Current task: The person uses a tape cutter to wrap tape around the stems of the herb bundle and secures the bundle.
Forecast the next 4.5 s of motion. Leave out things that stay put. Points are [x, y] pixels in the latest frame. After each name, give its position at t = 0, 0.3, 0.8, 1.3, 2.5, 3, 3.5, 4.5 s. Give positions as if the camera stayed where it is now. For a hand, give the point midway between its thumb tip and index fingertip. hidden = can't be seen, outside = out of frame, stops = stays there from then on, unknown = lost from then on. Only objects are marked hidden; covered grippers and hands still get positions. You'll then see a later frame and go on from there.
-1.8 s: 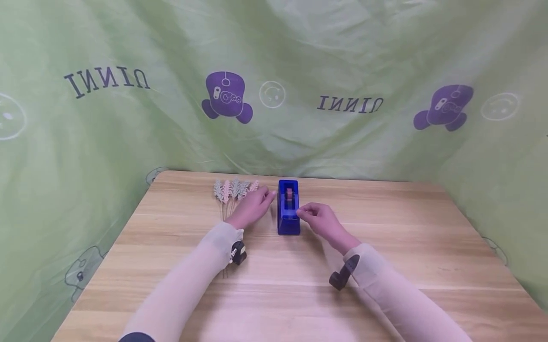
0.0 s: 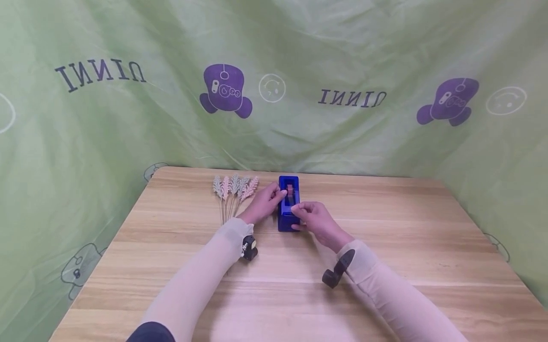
strip of clear tape: [292, 203] [291, 203] [291, 205] [292, 208] [292, 211] [293, 213] [293, 216] [293, 219]
right hand: [292, 212] [291, 212] [292, 217] [293, 219] [294, 225] [293, 228] [294, 232] [294, 238]

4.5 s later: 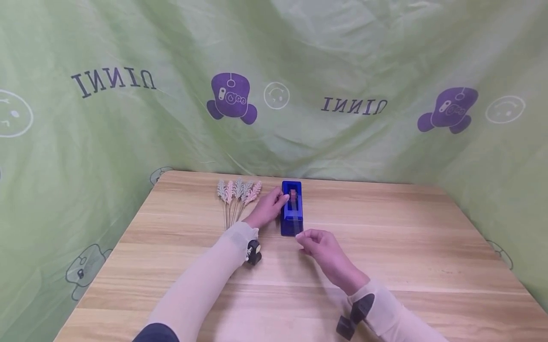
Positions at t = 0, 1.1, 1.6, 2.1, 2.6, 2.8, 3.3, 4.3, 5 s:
left hand: [286, 199] [286, 200] [286, 199] [286, 199] [285, 200] [286, 200] [272, 194] [231, 240] [227, 241]
right hand: [297, 240] [297, 250] [297, 251] [297, 254] stops

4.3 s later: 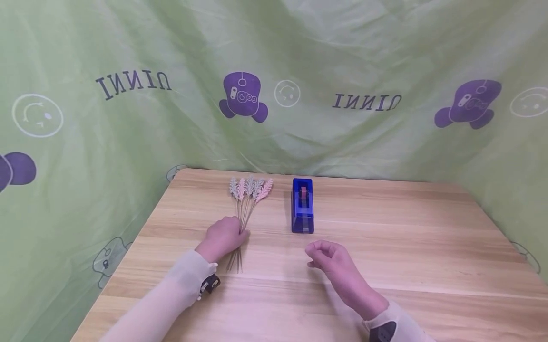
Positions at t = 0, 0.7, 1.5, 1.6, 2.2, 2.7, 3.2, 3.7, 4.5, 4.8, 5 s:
bundle of pink and grey herb stems: [245, 209] [246, 209] [244, 207] [244, 207] [241, 206] [238, 203] [238, 199] [241, 198] [249, 211] [249, 219] [251, 225]
strip of clear tape: [306, 228] [306, 228] [307, 228] [307, 228] [307, 228] [306, 228] [307, 227] [308, 224] [312, 215] [312, 212] [313, 209]
left hand: [242, 236] [239, 237] [232, 228] [231, 228] [225, 229] [223, 224] [226, 220] [223, 224] [219, 234] [215, 241] [215, 244]
right hand: [306, 253] [306, 254] [306, 254] [307, 254] [306, 254] [306, 254] [306, 253] [310, 248] [317, 232] [316, 227] [316, 223]

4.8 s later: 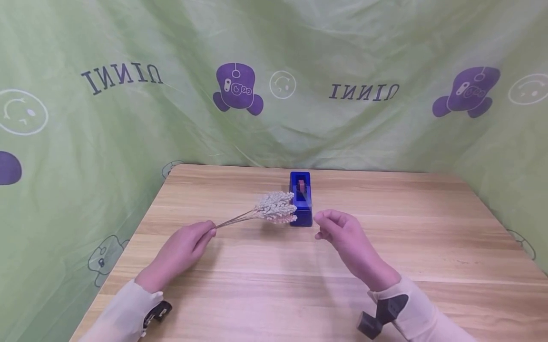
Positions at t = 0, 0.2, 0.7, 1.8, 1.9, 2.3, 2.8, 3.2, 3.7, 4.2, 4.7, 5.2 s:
bundle of pink and grey herb stems: [247, 216] [249, 222] [262, 233] [306, 241] [309, 243] [313, 243] [326, 243] [327, 242] [328, 239] [328, 234] stops
strip of clear tape: [310, 206] [311, 203] [312, 201] [307, 204] [307, 204] [306, 206] [306, 210] [305, 212] [304, 216] stops
left hand: [212, 238] [213, 241] [225, 246] [269, 249] [272, 249] [282, 249] [291, 248] [290, 246] [292, 243] stops
right hand: [314, 221] [315, 218] [316, 214] [310, 219] [310, 219] [307, 220] [306, 226] [305, 230] [303, 237] [304, 240] [303, 244] [302, 245]

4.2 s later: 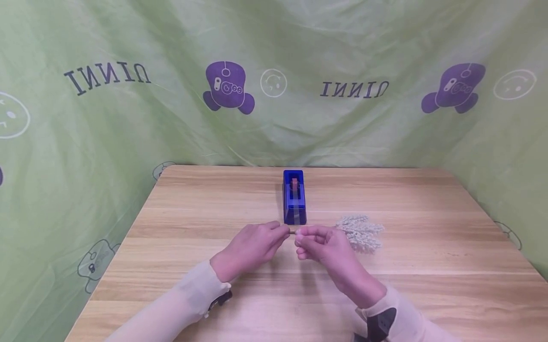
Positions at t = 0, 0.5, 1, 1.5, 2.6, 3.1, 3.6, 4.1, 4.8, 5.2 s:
right hand: [298, 239] [297, 242] [296, 243] [296, 245] [298, 239] [296, 249] [299, 252] [299, 234] stops

